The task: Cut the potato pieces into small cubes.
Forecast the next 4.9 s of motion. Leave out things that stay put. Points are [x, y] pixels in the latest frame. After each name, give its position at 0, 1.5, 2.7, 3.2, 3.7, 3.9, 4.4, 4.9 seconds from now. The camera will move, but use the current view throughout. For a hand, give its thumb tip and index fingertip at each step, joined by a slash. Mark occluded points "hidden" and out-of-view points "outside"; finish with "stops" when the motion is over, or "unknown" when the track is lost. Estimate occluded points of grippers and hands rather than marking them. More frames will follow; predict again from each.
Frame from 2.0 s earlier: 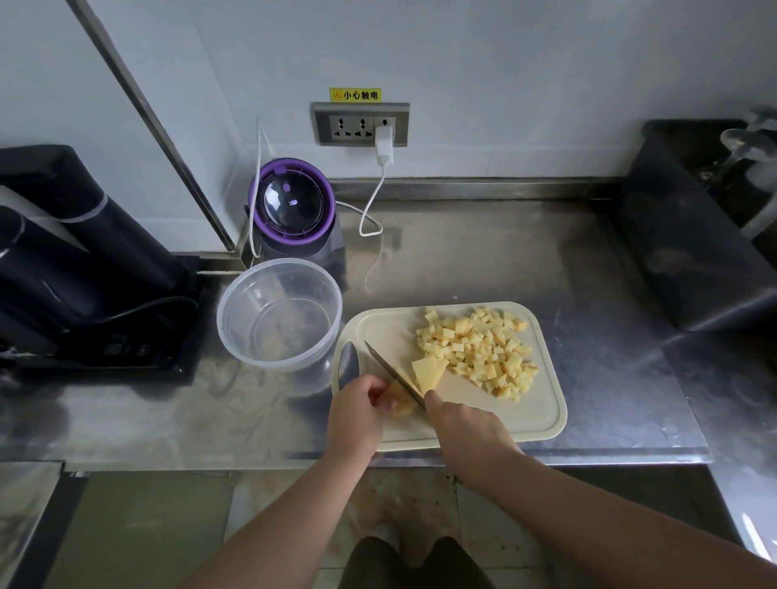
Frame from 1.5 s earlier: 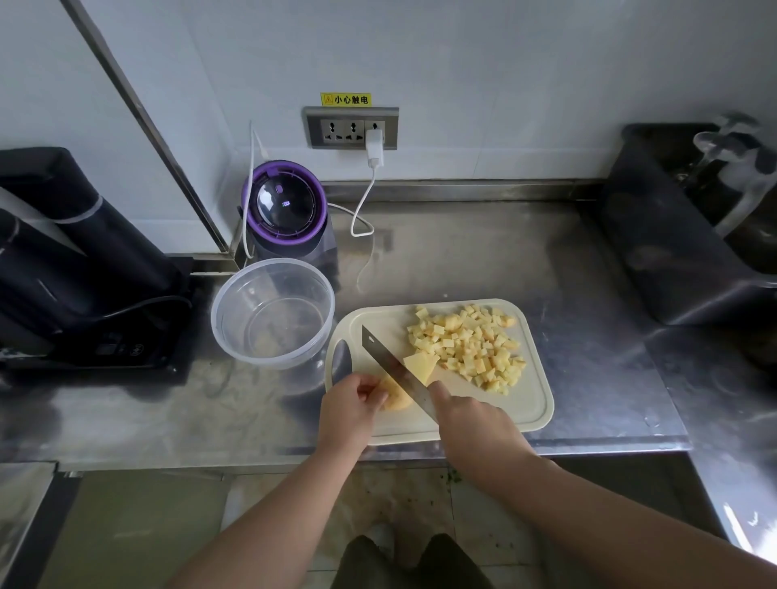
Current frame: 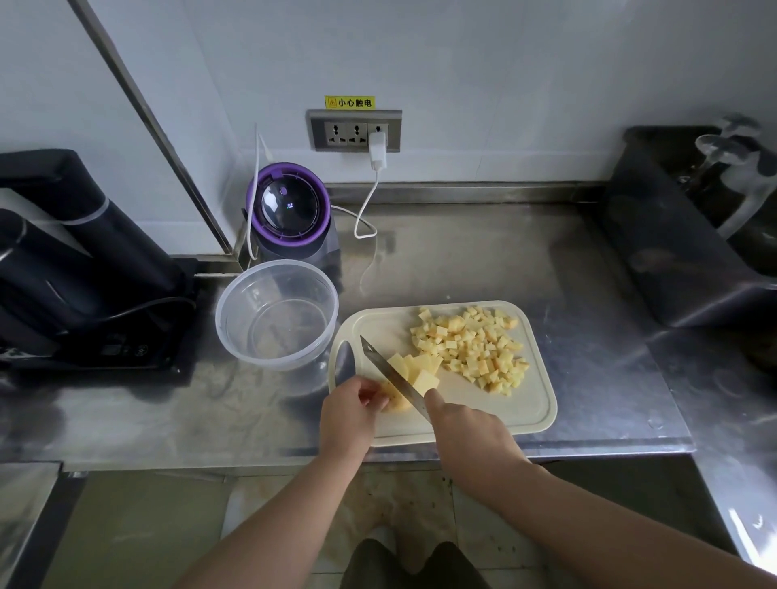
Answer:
steel kitchen cleaver: [399, 383] [385, 378] [382, 380] [387, 380] [396, 363] [419, 345] [456, 346] [505, 337]
large sliced potato chunk: [396, 393] [392, 393] [390, 394] [394, 396] [392, 395] [396, 390] [400, 384] [387, 379]
left hand: [389, 389]/[385, 388] [381, 395]/[382, 392] [376, 394]/[378, 391] [379, 398]/[379, 395] [412, 417]/[397, 405] [416, 411]/[400, 407] [422, 409]/[412, 398] [463, 344]/[470, 329]
right hand: [443, 434]/[423, 392] [430, 428]/[406, 385] [427, 431]/[404, 388] [429, 432]/[404, 378] [442, 403]/[419, 370] [459, 380]/[446, 349] [486, 380]/[478, 342] [552, 375]/[533, 332]

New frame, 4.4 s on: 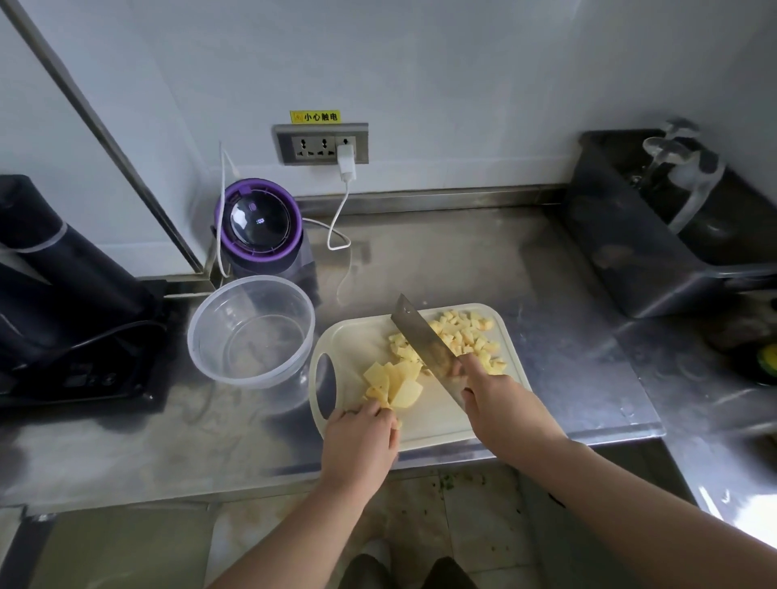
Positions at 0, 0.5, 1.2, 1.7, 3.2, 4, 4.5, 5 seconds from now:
steel kitchen cleaver: [433, 351] [481, 339] [403, 365] [430, 359] [368, 404] stops
large sliced potato chunk: [381, 392] [368, 389] [379, 401] [387, 401] [374, 406] [373, 406] [378, 401] [380, 402]
left hand: [405, 416]/[395, 406] [441, 348]/[447, 333] [367, 399]/[361, 376] [375, 393]/[396, 383] [361, 407]/[360, 404] [359, 409]/[357, 406] stops
right hand: [465, 382]/[455, 346] [527, 373]/[507, 332] [446, 400]/[430, 367] [463, 387]/[454, 359] [420, 452]/[398, 416] [418, 449]/[396, 410] [417, 452]/[396, 412] [416, 457]/[391, 411]

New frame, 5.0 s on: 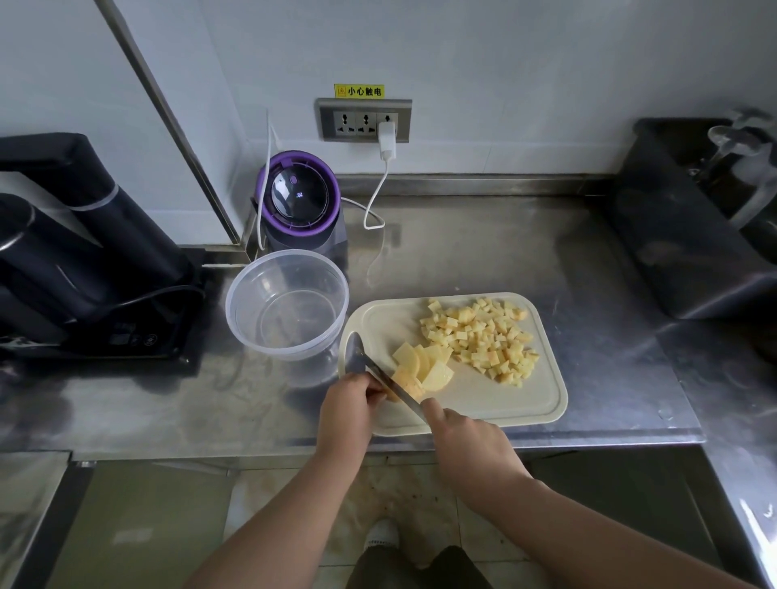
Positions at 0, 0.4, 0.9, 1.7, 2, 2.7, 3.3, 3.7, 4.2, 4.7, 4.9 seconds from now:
steel kitchen cleaver: [397, 389] [397, 391] [396, 390] [397, 378] [418, 360] [476, 355] [524, 406] [512, 415] [509, 421] [533, 392] [522, 385]
thin potato end slice: hidden hidden hidden hidden [387, 389] [417, 386] [470, 394] [464, 388] [462, 384] [485, 379] hidden
left hand: [381, 387]/[383, 386] [380, 389]/[383, 387] [381, 388]/[382, 386] [383, 391]/[383, 392] [392, 392]/[382, 381] [421, 393]/[419, 390] [471, 391]/[465, 383] [471, 390]/[464, 388] [467, 386]/[462, 384] [484, 376]/[482, 372] [453, 366]/[452, 353]
right hand: [444, 440]/[421, 393] [442, 438]/[422, 397] [441, 434]/[420, 391] [442, 422]/[422, 383] [461, 401]/[445, 367] [511, 393]/[504, 368] [580, 457]/[558, 427] [577, 474]/[544, 439] [572, 480]/[533, 430] [594, 447]/[570, 422] [577, 439]/[557, 417]

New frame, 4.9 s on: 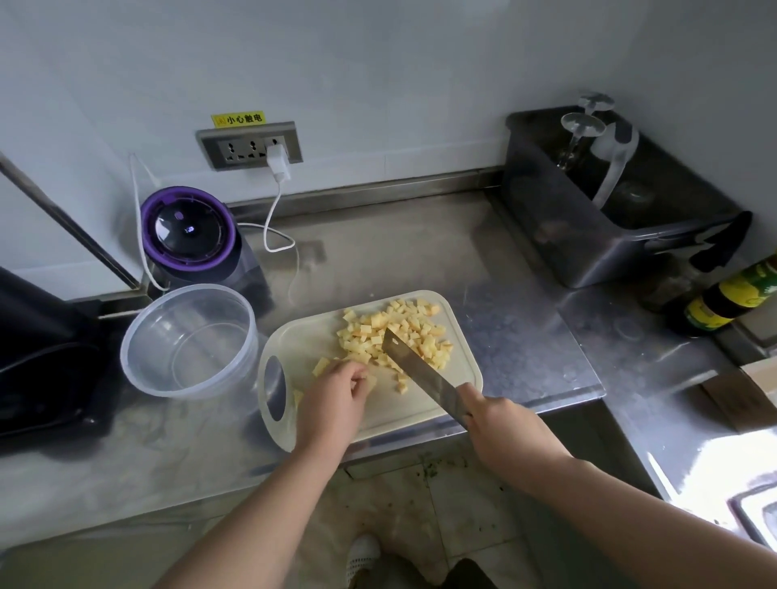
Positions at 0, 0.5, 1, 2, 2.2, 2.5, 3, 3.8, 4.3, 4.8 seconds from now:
steel kitchen cleaver: [427, 378] [384, 373] [389, 370] [394, 369] [400, 369] [411, 366] [420, 361] [399, 365] [400, 373] [401, 391]
large sliced potato chunk: [321, 399] [321, 399] [321, 399] [325, 398] [325, 400] [344, 380] [338, 386] [330, 395] [326, 406] [326, 407]
small potato wedge: [297, 396] [295, 409] [295, 431] hidden hidden hidden hidden [278, 436] stops
left hand: [364, 372]/[364, 359] [292, 408]/[294, 394] [287, 427]/[300, 419] [325, 404]/[307, 389] [322, 413]/[309, 383] [339, 378]/[354, 355] [369, 375]/[375, 378] [312, 418]/[337, 374] [321, 422]/[333, 388] [328, 375]/[339, 346]
right hand: [481, 419]/[461, 401] [424, 404]/[412, 375] [425, 406]/[417, 379] [430, 404]/[421, 381] [435, 403]/[426, 383] [449, 400]/[439, 383] [456, 398]/[448, 385] [430, 398]/[425, 380] [434, 406]/[428, 390] [432, 417]/[428, 412]

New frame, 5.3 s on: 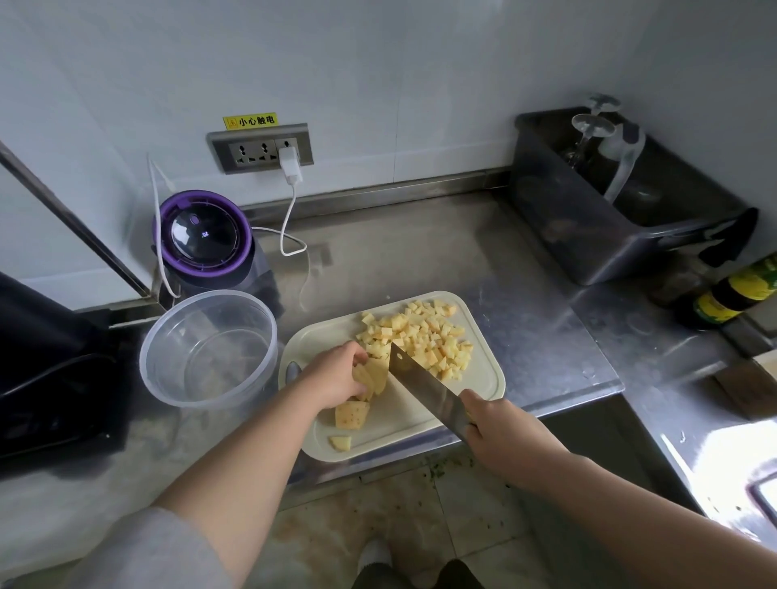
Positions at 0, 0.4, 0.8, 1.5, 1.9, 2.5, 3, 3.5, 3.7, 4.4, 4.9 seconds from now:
steel kitchen cleaver: [431, 392] [422, 393] [414, 397] [412, 397] [414, 398] [412, 396] [393, 399] [383, 397] [410, 360] [412, 354] [396, 374]
left hand: [367, 382]/[366, 354] [358, 392]/[360, 372] [368, 381]/[360, 388] [372, 371]/[358, 384] [360, 375]/[359, 379] [357, 419]/[358, 374] [333, 375]/[331, 380] [357, 415]/[340, 373] [353, 403]/[346, 370] [346, 361]/[347, 365] [356, 415]/[357, 367]
right hand: [471, 419]/[459, 410] [460, 417]/[450, 403] [453, 416]/[442, 401] [450, 417]/[439, 402] [452, 419]/[439, 404] [449, 413]/[441, 405] [431, 430]/[416, 407] [423, 433]/[410, 411] [445, 390]/[437, 380] [448, 381]/[441, 371] [435, 398]/[426, 387]

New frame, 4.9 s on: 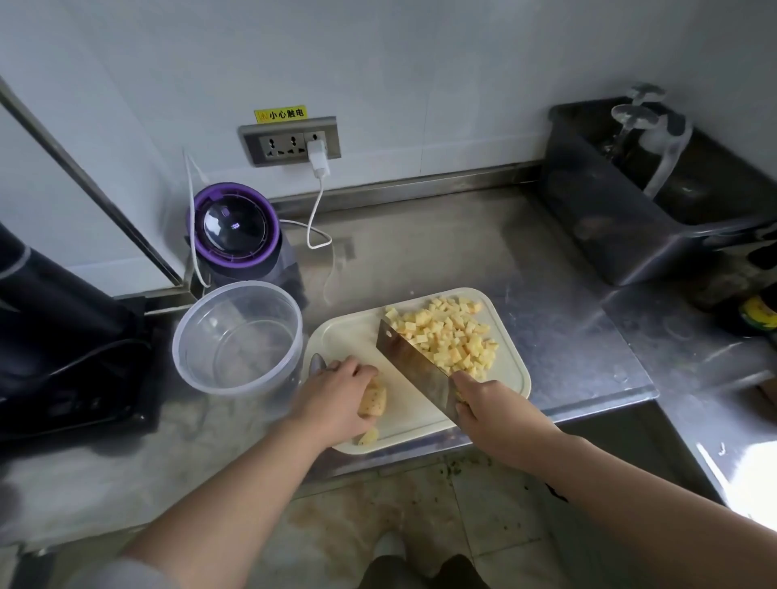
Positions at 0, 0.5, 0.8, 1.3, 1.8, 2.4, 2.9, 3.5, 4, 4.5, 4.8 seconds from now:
steel kitchen cleaver: [420, 370] [423, 366] [422, 369] [427, 369] [425, 366] [428, 370] [429, 373] [438, 386] [445, 398] [448, 404] [448, 404]
large sliced potato chunk: [371, 398] [359, 359] [354, 356] stops
small potato wedge: [368, 437] [368, 437] [368, 437] [368, 437] [368, 437] [376, 432] [378, 433] [394, 396] [395, 395] [395, 395] [401, 397]
left hand: [378, 409]/[380, 361] [365, 379]/[359, 339] [345, 405]/[350, 378] [355, 390]/[352, 370] [352, 400]/[355, 374] [378, 420]/[375, 402] [386, 432]/[372, 419] [385, 400]/[392, 374] [376, 405]/[374, 395] [378, 385]/[374, 386] [394, 378]/[393, 365]
right hand: [459, 396]/[450, 384] [460, 393]/[452, 381] [458, 393]/[449, 380] [460, 395]/[452, 380] [459, 387]/[451, 375] [462, 393]/[453, 378] [467, 398]/[455, 380] [473, 407]/[467, 401] [480, 421]/[469, 412] [484, 428]/[473, 419] [483, 428]/[474, 419]

